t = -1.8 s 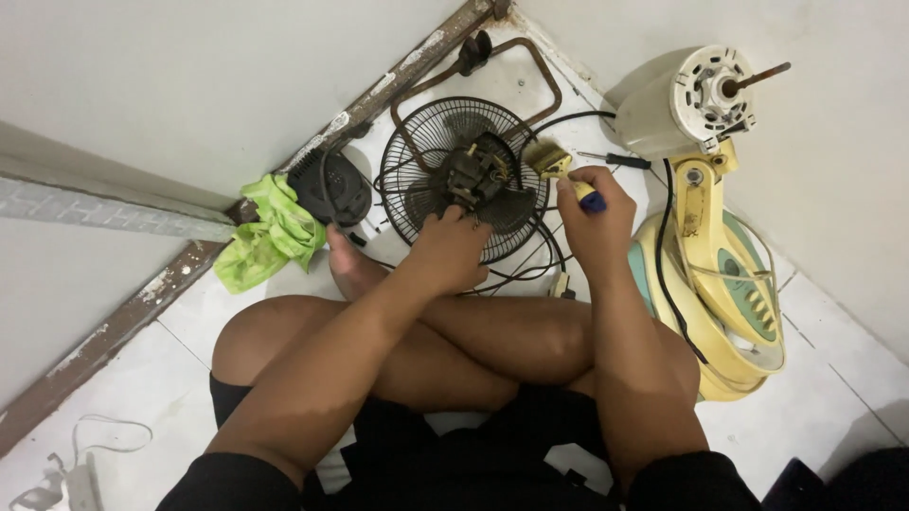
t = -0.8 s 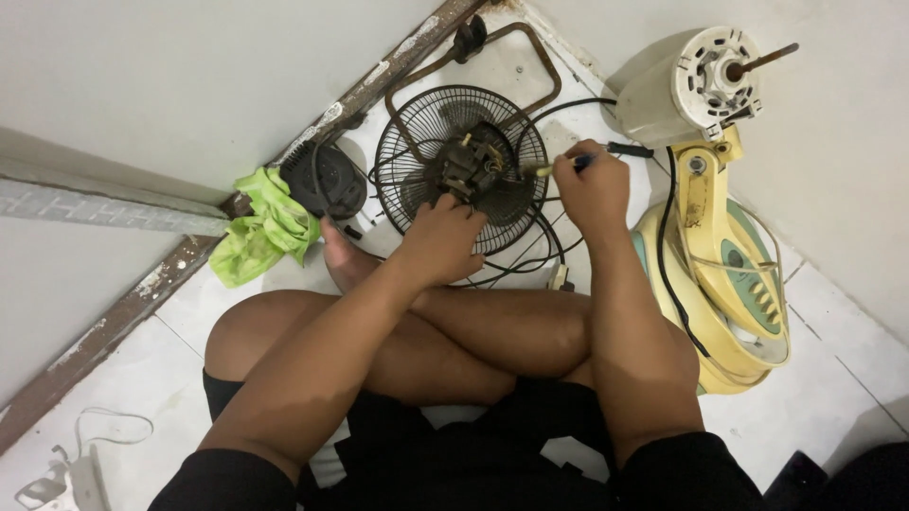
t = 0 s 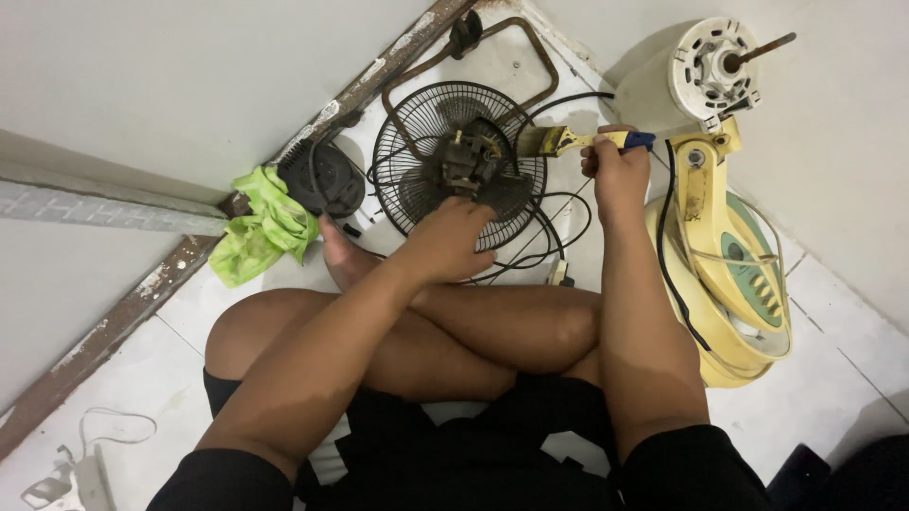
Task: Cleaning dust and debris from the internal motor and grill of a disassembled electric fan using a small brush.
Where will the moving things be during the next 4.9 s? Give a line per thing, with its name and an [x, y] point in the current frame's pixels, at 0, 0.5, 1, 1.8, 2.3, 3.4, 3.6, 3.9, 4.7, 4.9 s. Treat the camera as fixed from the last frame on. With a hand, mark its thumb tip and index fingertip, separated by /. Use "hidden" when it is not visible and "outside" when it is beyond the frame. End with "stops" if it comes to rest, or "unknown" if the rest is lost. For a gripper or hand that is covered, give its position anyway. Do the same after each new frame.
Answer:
yellow paintbrush with blue handle tip: [579, 141] [568, 155] [553, 147] [509, 146] [519, 140] [528, 167] [535, 166] [519, 178] [561, 149] [562, 150]
left hand: [492, 254]/[487, 215] [488, 260]/[489, 221] [489, 260]/[488, 222] [486, 257]/[486, 222] [485, 259]/[484, 223] [479, 239]/[479, 208] [439, 200]/[432, 183] [425, 194]/[414, 176] [491, 267]/[482, 213] [488, 263]/[486, 206]
right hand: [602, 140]/[599, 133] [591, 148]/[585, 142] [569, 143]/[570, 134] [518, 157]/[519, 141] [527, 157]/[525, 142] [533, 166]/[532, 159] [541, 159]/[540, 159] [527, 171]/[527, 168] [584, 144]/[578, 145] [583, 144]/[577, 145]

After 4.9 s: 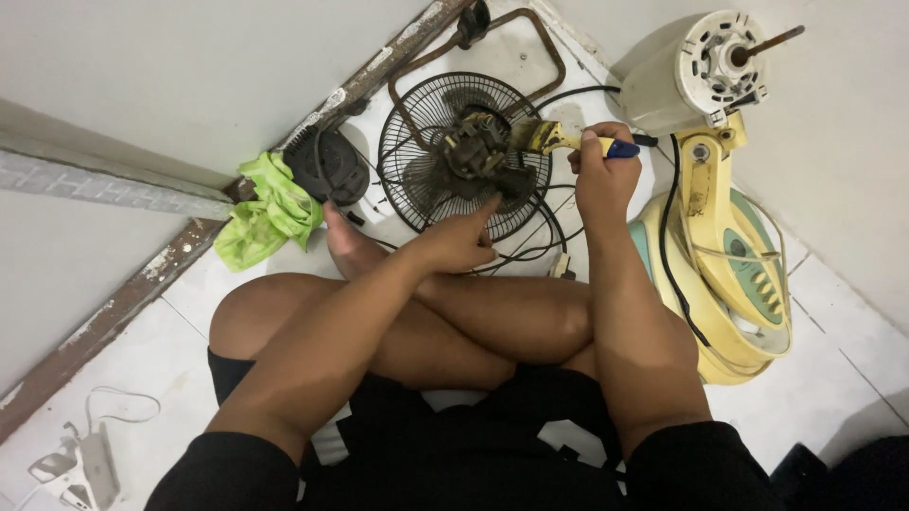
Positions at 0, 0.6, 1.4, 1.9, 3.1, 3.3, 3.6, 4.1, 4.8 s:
yellow paintbrush with blue handle tip: [571, 141] [574, 136] [574, 118] [544, 139] [540, 136] stops
left hand: [493, 254]/[492, 197] [524, 225]/[518, 189] [490, 173]/[479, 121] [490, 149]/[453, 111] [439, 131]/[459, 115] [420, 148]/[448, 103] [460, 161]/[425, 123] [472, 153]/[426, 138] [396, 204]/[389, 181]
right hand: [593, 136]/[586, 136] [593, 134]/[587, 133] [579, 132]/[583, 119] [508, 198]/[533, 144] [503, 202]/[524, 150] [502, 201]/[523, 151] [501, 202]/[522, 148] [499, 196]/[522, 148] [496, 196]/[517, 149]

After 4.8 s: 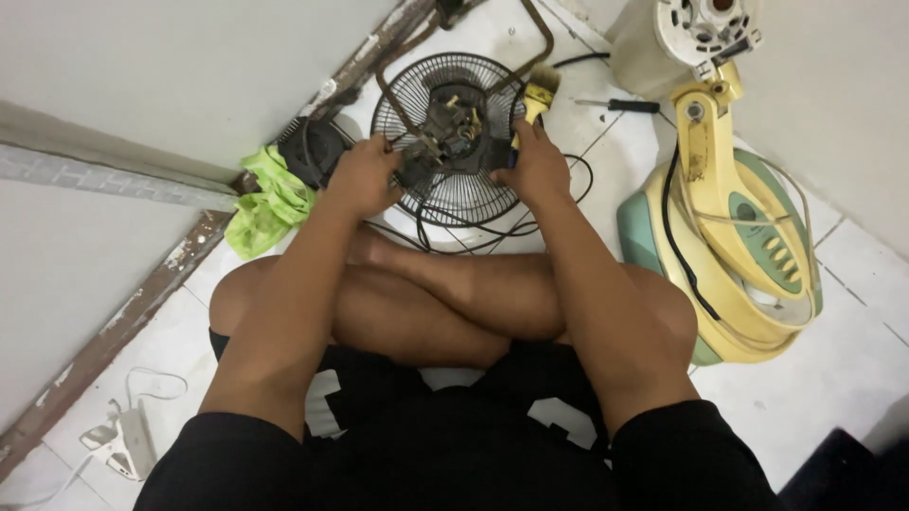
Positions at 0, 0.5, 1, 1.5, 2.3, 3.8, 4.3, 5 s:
yellow paintbrush with blue handle tip: [533, 111] [531, 108] [529, 110] [534, 109] [532, 106] [535, 102] [536, 104] [568, 136]
left hand: [399, 191]/[392, 169] [395, 176]/[394, 163] [387, 180]/[383, 159] [395, 176]/[384, 162] [398, 146]/[387, 103] [450, 128]/[463, 82] [453, 133]/[483, 118] [476, 184]/[415, 122]
right hand: [496, 175]/[516, 125] [498, 175]/[515, 127] [497, 175]/[513, 129] [499, 174]/[517, 125] [498, 180]/[514, 126] [502, 178]/[517, 124] [512, 181]/[519, 122] [455, 244]/[454, 209]

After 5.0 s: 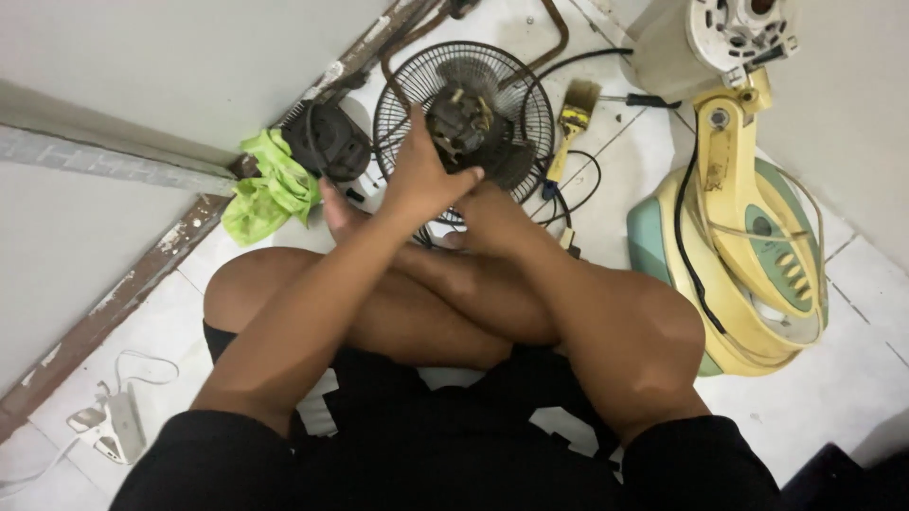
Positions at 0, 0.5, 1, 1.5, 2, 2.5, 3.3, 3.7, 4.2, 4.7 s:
left hand: [473, 174]/[413, 108] [393, 126]/[402, 84] [393, 86]/[385, 76] [471, 109]/[425, 56] [484, 96]/[431, 55] [472, 130]/[477, 62] [474, 139]/[490, 65] [449, 88]/[405, 117] [449, 182]/[460, 167] [432, 156]/[426, 133]
right hand: [450, 235]/[449, 200] [492, 217]/[508, 161] [504, 210]/[507, 159] [500, 214]/[505, 157] [499, 194]/[515, 154] [495, 204]/[522, 131] [496, 204]/[523, 131] [496, 204]/[525, 130] [503, 189]/[532, 130] [509, 153]/[525, 120]

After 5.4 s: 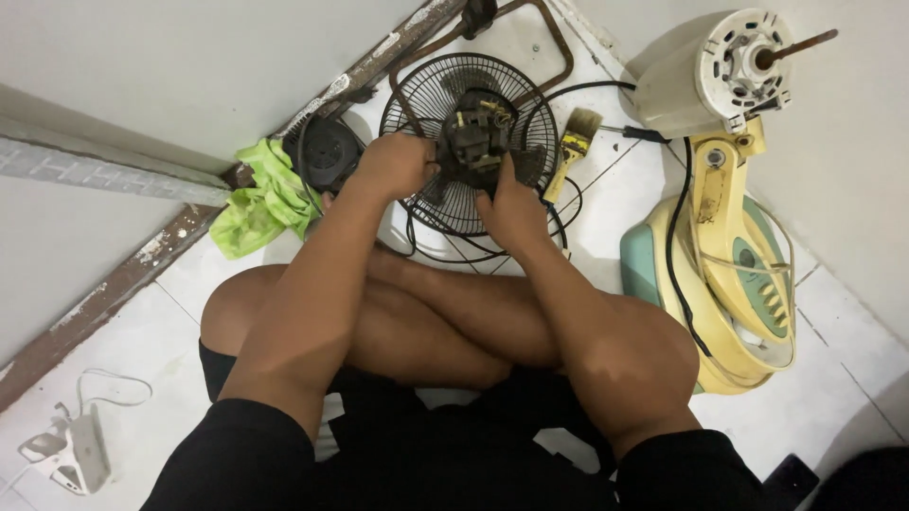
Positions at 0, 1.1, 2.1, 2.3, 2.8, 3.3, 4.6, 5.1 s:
yellow paintbrush with blue handle tip: [571, 155] [571, 155] [603, 140] [581, 156] [581, 192] [545, 213] [543, 194] [537, 192]
left hand: [430, 167]/[424, 163] [439, 139]/[442, 128] [492, 168]/[495, 115] [498, 162]/[493, 108] [476, 150]/[486, 105] [488, 137]/[475, 85] [476, 156]/[473, 85] [477, 156]/[475, 86]
right hand: [485, 189]/[512, 152] [482, 194]/[516, 160] [608, 149]/[620, 143] [628, 134]/[626, 143] [607, 190]/[609, 180] [557, 215]/[563, 210] [554, 197]/[554, 193] [548, 205]/[547, 198]

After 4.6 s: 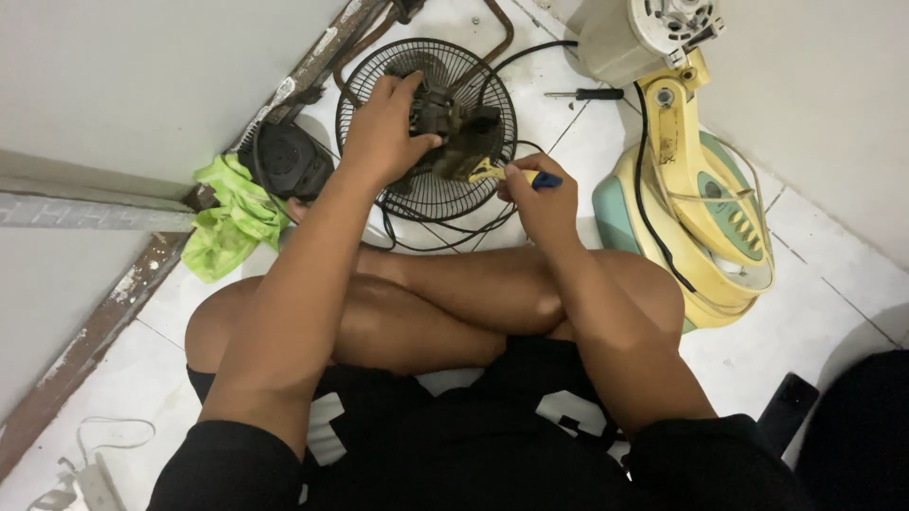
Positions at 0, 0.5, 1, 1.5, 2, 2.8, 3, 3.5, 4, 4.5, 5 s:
yellow paintbrush with blue handle tip: [500, 172] [494, 170] [497, 178] [499, 168] [516, 170] [517, 160] [559, 138] [549, 143] [517, 155] [537, 130] [501, 55]
right hand: [511, 172]/[511, 169] [507, 182]/[505, 175] [517, 180]/[509, 176] [523, 170]/[515, 166] [542, 170]/[535, 166] [537, 179]/[536, 167] [560, 162]/[562, 153] [560, 166]/[563, 158] [534, 181]/[539, 167] [559, 127]/[564, 122] [515, 13]/[523, 25]

